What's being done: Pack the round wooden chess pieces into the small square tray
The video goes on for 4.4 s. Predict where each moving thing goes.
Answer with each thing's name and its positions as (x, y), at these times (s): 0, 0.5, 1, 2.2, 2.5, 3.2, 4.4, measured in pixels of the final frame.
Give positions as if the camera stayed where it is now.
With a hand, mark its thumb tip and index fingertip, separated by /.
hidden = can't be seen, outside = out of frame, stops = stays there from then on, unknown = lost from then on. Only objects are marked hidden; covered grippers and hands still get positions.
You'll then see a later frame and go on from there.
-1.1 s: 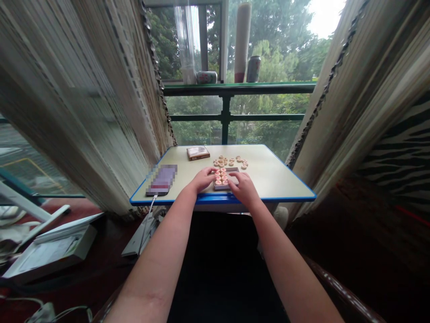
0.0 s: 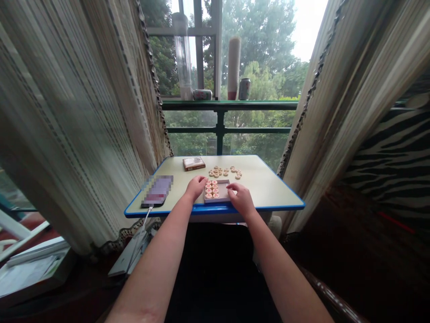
left hand: (207, 178)/(207, 180) (201, 170)/(204, 176) (211, 159)/(212, 162) (217, 170)/(214, 174) (220, 175)/(216, 178) (207, 179)/(206, 181) (207, 174)/(207, 176)
right hand: (230, 188)/(225, 188) (240, 184)/(236, 186) (235, 169)/(231, 170) (230, 168)/(230, 166) (232, 169)/(231, 168) (225, 180)/(227, 181) (226, 173)/(224, 174)

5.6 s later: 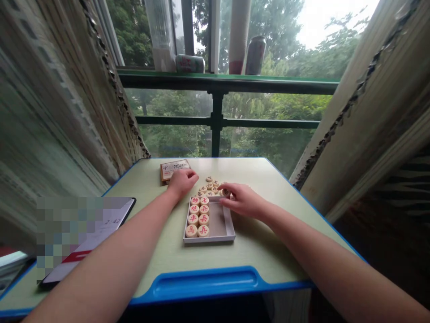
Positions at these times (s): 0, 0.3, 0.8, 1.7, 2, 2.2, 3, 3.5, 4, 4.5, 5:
round wooden chess piece: hidden (222, 191) (237, 175) (218, 203) (218, 207) (219, 206) (222, 203) stops
right hand: (221, 199)/(216, 192) (223, 198)/(216, 189) (235, 180)/(231, 173) (219, 209)/(212, 203) (221, 212)/(211, 204) (221, 212)/(212, 204) (223, 208)/(219, 202) (223, 207)/(219, 203) (224, 205)/(219, 203) (223, 204)/(221, 202) (225, 194)/(223, 194)

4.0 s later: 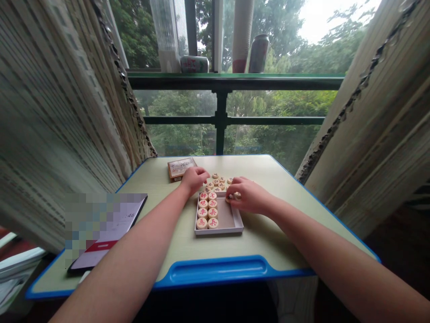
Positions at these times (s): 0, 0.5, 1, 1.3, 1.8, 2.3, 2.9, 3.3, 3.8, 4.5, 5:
left hand: (209, 175)/(210, 178) (208, 176)/(210, 178) (204, 178)/(211, 177) (207, 180)/(216, 177) (210, 183)/(219, 182) (207, 186)/(218, 180) (209, 186)/(221, 183) (210, 185)/(221, 181) (208, 184)/(220, 181) (211, 181)/(220, 180) (210, 184)/(221, 184)
right hand: (231, 200)/(227, 198) (230, 198)/(228, 197) (232, 189)/(230, 189) (241, 179)/(235, 177) (245, 182)/(244, 180) (243, 185)/(236, 182) (241, 186)/(231, 184) (237, 188)/(228, 189) (238, 185)/(231, 184) (242, 186)/(233, 178) (242, 186)/(233, 183)

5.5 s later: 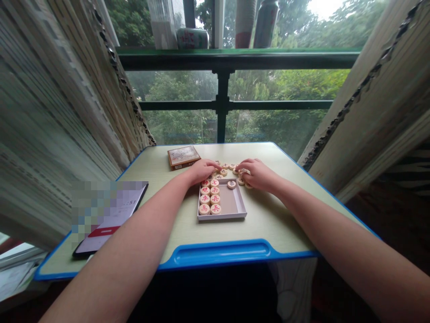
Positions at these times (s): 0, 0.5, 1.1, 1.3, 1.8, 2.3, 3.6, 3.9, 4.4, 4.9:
round wooden chess piece: hidden hidden hidden hidden hidden (217, 169) (230, 170) (231, 181) stops
left hand: (212, 171)/(222, 170) (211, 170)/(219, 168) (212, 172)/(222, 171) (213, 172)/(222, 171) (210, 171)/(221, 171) (212, 171)/(220, 171) (231, 171)/(231, 163) (228, 172)/(229, 168) (226, 180)/(228, 179) (228, 180)/(229, 180)
right hand: (244, 173)/(235, 171) (243, 173)/(235, 172) (243, 173)/(234, 173) (243, 174)/(233, 173) (244, 174)/(232, 173) (242, 174)/(233, 173) (233, 173)/(232, 169) (234, 181)/(233, 177) (233, 185)/(233, 181) (233, 184)/(234, 180)

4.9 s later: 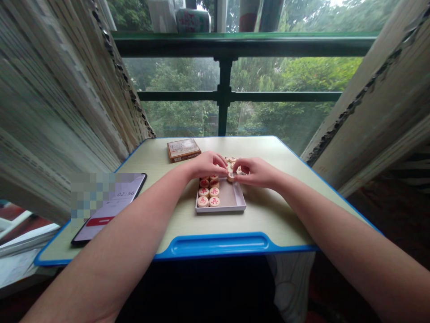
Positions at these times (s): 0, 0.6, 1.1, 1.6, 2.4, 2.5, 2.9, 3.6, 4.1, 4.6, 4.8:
left hand: (228, 173)/(229, 173) (218, 156)/(220, 161) (216, 164)/(222, 163) (219, 164)/(221, 167) (220, 165)/(219, 164) (219, 165)/(218, 164) (226, 160)/(223, 168) (224, 156)/(223, 165) (224, 156)/(224, 165) (222, 153)/(223, 161) (216, 148)/(221, 156)
right hand: (233, 177)/(234, 174) (243, 164)/(239, 164) (254, 165)/(250, 165) (247, 174)/(240, 165) (243, 167)/(236, 165) (242, 164)/(235, 161) (238, 166)/(234, 168) (234, 166)/(234, 167) (236, 166)/(232, 166) (237, 161)/(232, 162) (241, 159)/(235, 157)

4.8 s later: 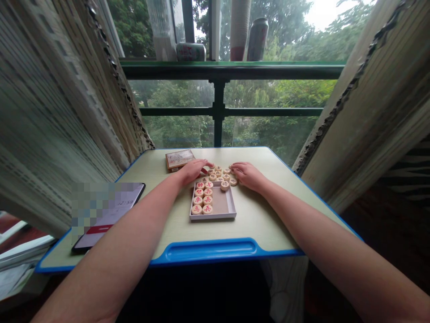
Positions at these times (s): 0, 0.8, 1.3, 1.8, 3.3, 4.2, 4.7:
left hand: (210, 159)/(215, 166) (205, 177)/(213, 169) (209, 176)/(211, 168) (201, 175)/(206, 169) (216, 166)/(212, 162) (218, 166)/(212, 165) (228, 169)/(222, 168)
right hand: (234, 168)/(229, 167) (235, 170)/(233, 168) (240, 176)/(241, 176) (238, 175)/(240, 176) (236, 169)/(235, 171) (238, 167)/(235, 167) (228, 174)/(223, 168)

